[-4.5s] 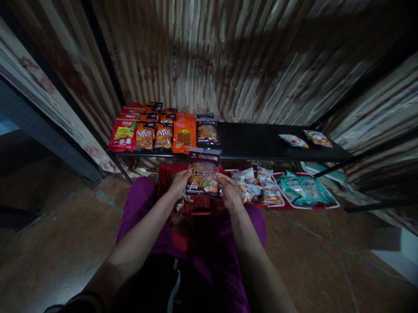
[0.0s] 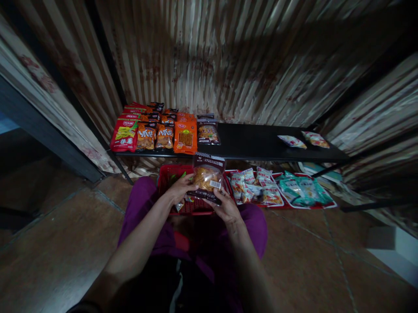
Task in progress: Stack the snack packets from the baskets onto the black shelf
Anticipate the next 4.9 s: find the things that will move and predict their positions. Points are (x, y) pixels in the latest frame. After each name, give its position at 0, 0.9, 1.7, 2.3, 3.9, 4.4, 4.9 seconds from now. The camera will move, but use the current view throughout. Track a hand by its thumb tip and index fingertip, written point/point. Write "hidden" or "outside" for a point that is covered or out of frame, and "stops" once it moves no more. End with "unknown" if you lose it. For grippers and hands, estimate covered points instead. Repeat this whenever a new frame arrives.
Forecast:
dark brown snack packet with checkered top: (208, 178) (210, 175) (208, 172) (208, 174) (199, 170) (196, 177) (199, 175)
right hand: (213, 189)/(214, 184) (212, 195)/(214, 184) (214, 189)/(226, 175) (213, 189)/(225, 175) (194, 187)/(195, 177) (203, 184)/(203, 178) (213, 182)/(212, 180)

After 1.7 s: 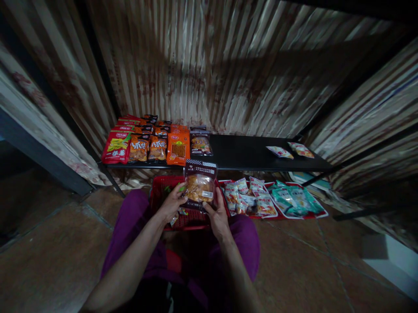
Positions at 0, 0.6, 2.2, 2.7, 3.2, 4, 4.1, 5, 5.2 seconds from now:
dark brown snack packet with checkered top: (199, 184) (199, 186) (190, 183) (187, 189) (191, 188) (208, 159) (208, 154) (204, 149) (204, 149)
right hand: (205, 202)/(217, 187) (205, 202)/(217, 187) (185, 200)/(187, 190) (194, 198)/(194, 190) (204, 194)/(204, 192) (219, 167)/(218, 168) (220, 160)/(219, 161) (216, 155)/(215, 156) (216, 155)/(215, 157)

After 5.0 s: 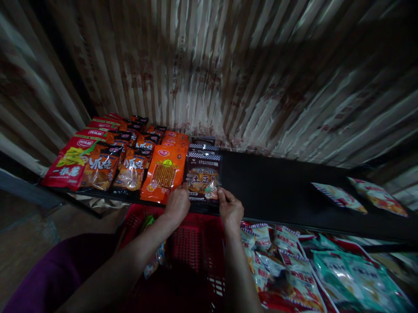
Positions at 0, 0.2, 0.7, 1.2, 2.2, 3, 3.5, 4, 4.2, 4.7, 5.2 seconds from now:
left hand: (184, 192)/(187, 187) (183, 192)/(186, 183) (209, 198)/(207, 180) (209, 199)/(206, 182) (205, 219)/(205, 201) (195, 207)/(195, 190) (204, 185)/(196, 170) (204, 196)/(195, 180) (202, 195)/(193, 179) (201, 186)/(190, 172) (199, 180)/(188, 170)
right hand: (221, 191)/(219, 189) (221, 192)/(219, 191) (224, 191)/(226, 184) (202, 164)/(202, 156) (208, 207)/(208, 194) (224, 195)/(228, 183) (220, 177)/(224, 171) (217, 176)/(216, 171) (216, 176)/(215, 174) stops

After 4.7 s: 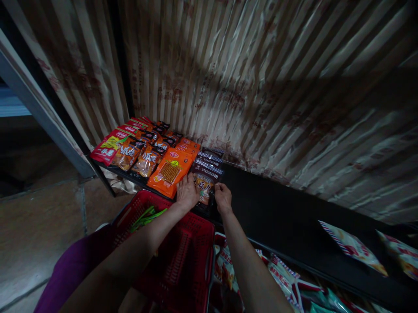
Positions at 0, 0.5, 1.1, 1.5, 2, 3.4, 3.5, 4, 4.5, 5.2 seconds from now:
left hand: (196, 187)/(191, 174) (196, 182)/(191, 172) (194, 184)/(191, 174) (193, 183)/(190, 173) (200, 200)/(199, 185) (173, 229)/(173, 206) (169, 223)/(169, 202) (157, 210)/(162, 195) (157, 208)/(162, 194) (158, 206)/(163, 194)
right hand: (216, 184)/(214, 184) (217, 185)/(215, 184) (216, 186)/(214, 185) (217, 186)/(217, 184) (216, 185)/(216, 183) (204, 261)/(200, 247) (198, 254)/(193, 242) (166, 194)/(165, 186) (165, 190)/(164, 191) (165, 191)/(162, 190)

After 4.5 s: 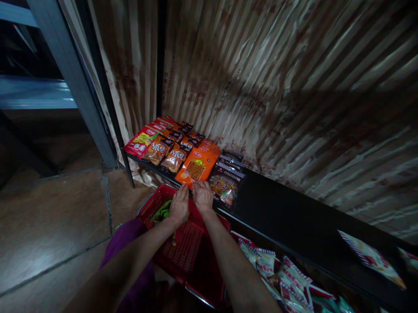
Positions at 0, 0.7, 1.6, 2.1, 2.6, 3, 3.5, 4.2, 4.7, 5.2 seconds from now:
left hand: (185, 201)/(189, 189) (187, 200)/(191, 190) (187, 200)/(191, 189) (189, 196)/(192, 186) (183, 198)/(189, 185) (189, 200)/(193, 188) (209, 222)/(215, 220) (233, 271)/(244, 266) (251, 297)/(256, 289) unknown
right hand: (194, 186)/(192, 187) (193, 187)/(190, 186) (194, 186)/(190, 186) (194, 185)/(191, 185) (193, 187)/(190, 185) (197, 193)/(192, 187) (215, 225)/(209, 212) (258, 287)/(250, 268) outside/(278, 303) (252, 287)/(249, 278)

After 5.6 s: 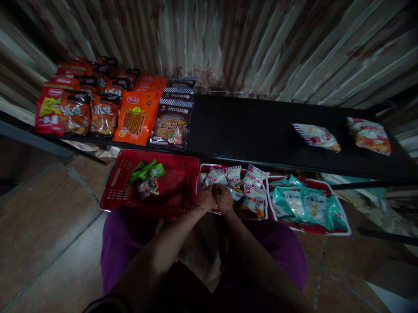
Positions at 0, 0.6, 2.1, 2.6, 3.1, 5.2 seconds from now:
left hand: (214, 196)/(215, 189) (216, 211)/(219, 203) (236, 200)/(240, 199) (235, 195)/(236, 191) (242, 209)/(242, 204) (221, 192)/(214, 183)
right hand: (216, 188)/(214, 186) (226, 207)/(221, 200) (255, 199)/(248, 194) (262, 187)/(254, 183) (290, 213)/(277, 205) unknown

